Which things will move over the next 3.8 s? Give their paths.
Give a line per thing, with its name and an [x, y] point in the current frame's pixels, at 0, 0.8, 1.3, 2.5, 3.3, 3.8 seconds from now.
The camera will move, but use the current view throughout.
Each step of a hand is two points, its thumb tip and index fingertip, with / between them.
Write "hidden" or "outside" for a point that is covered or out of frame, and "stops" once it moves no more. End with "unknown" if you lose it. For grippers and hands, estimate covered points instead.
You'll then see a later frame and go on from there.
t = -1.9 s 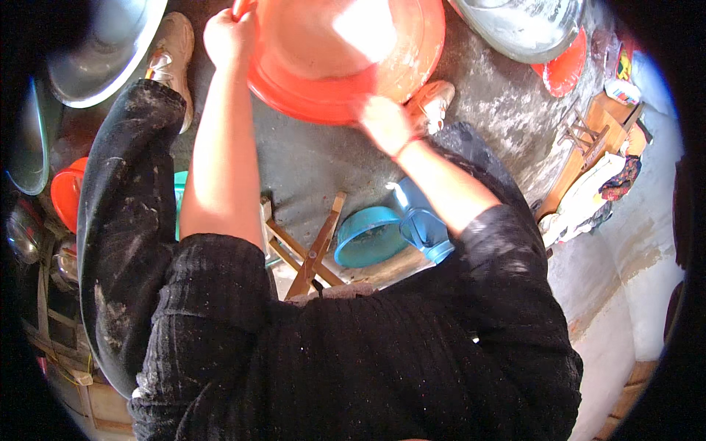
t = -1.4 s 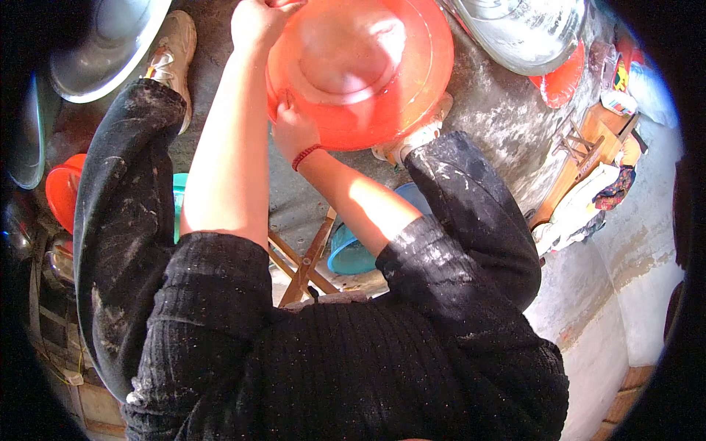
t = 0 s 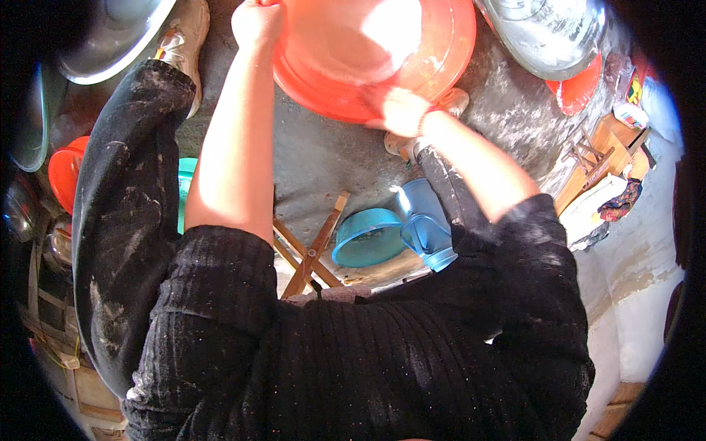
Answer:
coral-red plastic basin: [370, 35] [370, 32] [370, 34] [345, 36] [496, 103] [607, 152]
left hand: [280, 6]/[276, 1] [282, 4]/outside [282, 3]/outside [267, 13]/[246, 11] [289, 109]/[274, 22] [393, 94]/[393, 61]
right hand: [369, 122]/[368, 95] [346, 81]/[327, 57] [419, 26]/[418, 23] [374, 103]/[375, 102] [499, 167]/[495, 155] [562, 186]/[556, 174]

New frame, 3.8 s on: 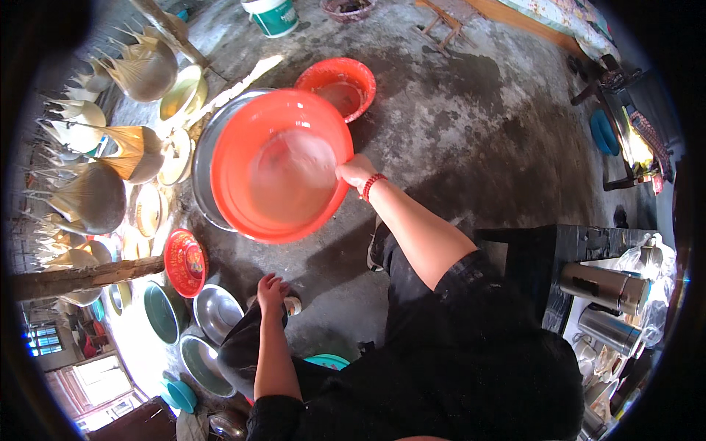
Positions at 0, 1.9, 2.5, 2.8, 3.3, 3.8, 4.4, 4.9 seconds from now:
coral-red plastic basin: [281, 165] [345, 74] [376, 81] [354, 79] [352, 92] [369, 94] [389, 96] [406, 101]
left hand: [278, 280]/[273, 273] [329, 232]/[330, 221] [336, 234]/[336, 224] [334, 235]/[336, 226] stops
right hand: [339, 174]/[342, 174] [377, 100]/[380, 98] [407, 107]/[411, 105] [387, 101]/[391, 99] [385, 113]/[389, 111] [400, 117]/[404, 116] [422, 124]/[424, 123] [434, 138]/[437, 137]

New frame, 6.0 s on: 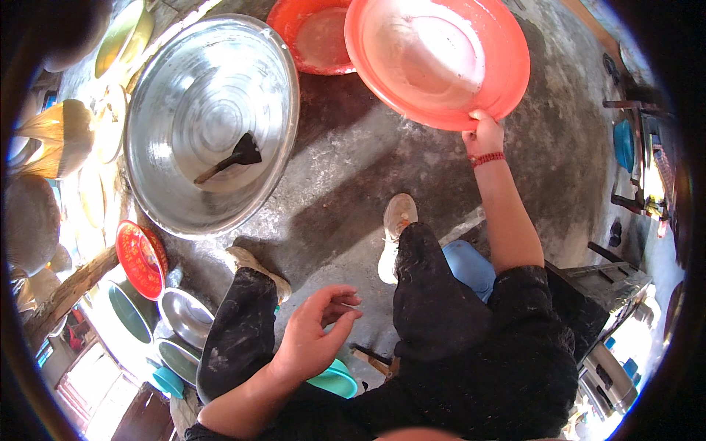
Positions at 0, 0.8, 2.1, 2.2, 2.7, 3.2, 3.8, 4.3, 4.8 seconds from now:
coral-red plastic basin: [437, 53] [441, 156] [441, 156] [441, 156] [441, 156] [441, 156] [439, 155] [475, 93] [466, 7]
left hand: [351, 316]/[351, 294] [351, 313]/[352, 290] [342, 304]/[342, 279] [341, 302]/[341, 277] [341, 307]/[342, 281] [349, 315]/[350, 287] [350, 319]/[347, 291] [345, 320]/[340, 295] [340, 320]/[337, 296]
right hand: [472, 112]/[477, 107] [475, 191]/[491, 186] [415, 139]/[426, 121] [426, 136]/[438, 122] [408, 175]/[407, 168] [456, 182]/[460, 163] [474, 200]/[471, 196] [499, 157]/[502, 154] [486, 56]/[493, 48]

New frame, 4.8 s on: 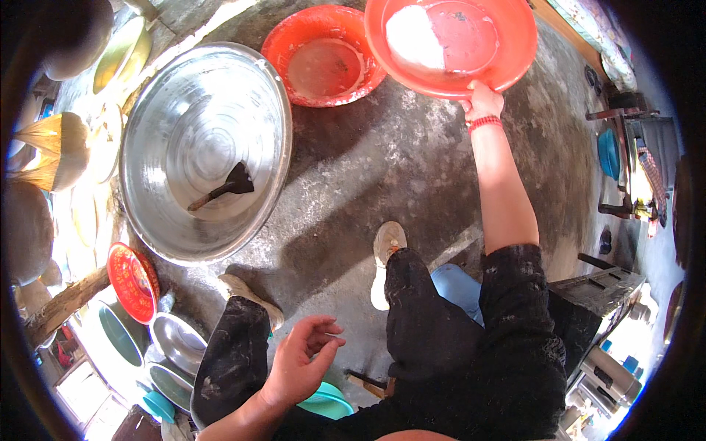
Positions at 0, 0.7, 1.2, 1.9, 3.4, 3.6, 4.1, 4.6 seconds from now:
coral-red plastic basin: [450, 36] [377, 23] [363, 21] [366, 37] [488, 140] stops
red plastic basin with white residue: [324, 57] [324, 57] [324, 57] [324, 57] [346, 89] [358, 115] [371, 161] [369, 164]
left hand: [335, 344]/[332, 321] [331, 346]/[327, 323] [331, 349]/[327, 326] [336, 348]/[333, 326] [330, 331]/[326, 309] [332, 331]/[328, 310] [330, 326]/[325, 307] [329, 323]/[324, 304]
right hand: [469, 84]/[476, 76] [412, 48]/[442, 33] [394, 51]/[423, 16] [411, 56]/[434, 35] [376, 120]/[377, 123] [394, 152]/[393, 153] [398, 220]/[398, 224] [302, 196]/[316, 179]

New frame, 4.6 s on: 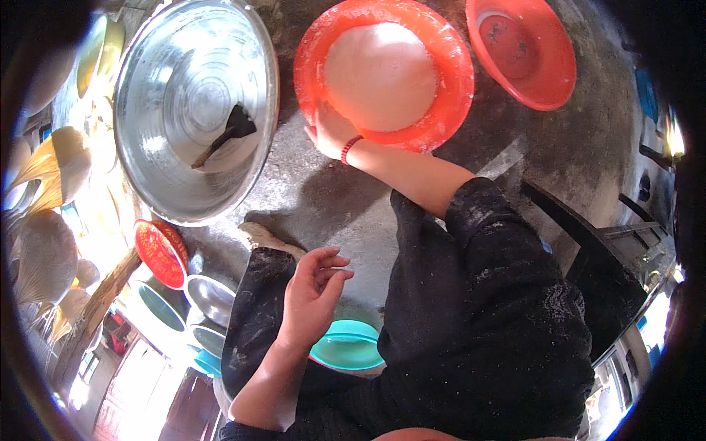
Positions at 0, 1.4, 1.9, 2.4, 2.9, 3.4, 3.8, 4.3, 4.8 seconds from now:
right hand: [307, 126]/[320, 104] [351, 115]/[353, 109] [375, 81]/[381, 70] [351, 162]/[363, 135] [352, 157]/[365, 149] [373, 144]/[373, 136] [361, 118]/[364, 96] [376, 169]/[379, 150] [344, 152]/[347, 129]

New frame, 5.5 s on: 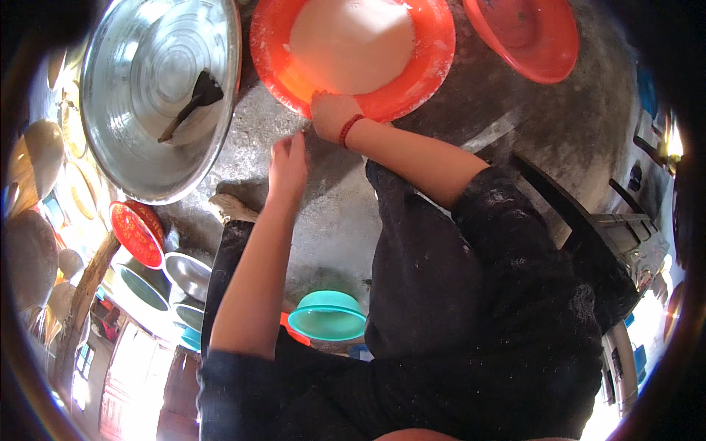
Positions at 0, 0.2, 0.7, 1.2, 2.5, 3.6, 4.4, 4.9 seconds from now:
red plastic basin with white residue: [352, 42] [353, 46] [361, 45] [371, 48] [384, 47] stops
left hand: [299, 137]/[297, 142] [301, 90]/[301, 96] [306, 85]/[306, 92] [323, 96]/[328, 99] [317, 77]/[319, 83] [308, 66]/[306, 75] [310, 75]/[312, 81] [309, 72]/[311, 79]
right hand: [319, 114]/[322, 108] [369, 118]/[371, 116] [343, 122]/[350, 114] [382, 131]/[381, 118] [408, 114]/[415, 104] [381, 137]/[389, 126] [386, 113]/[390, 112] [351, 128]/[357, 106]

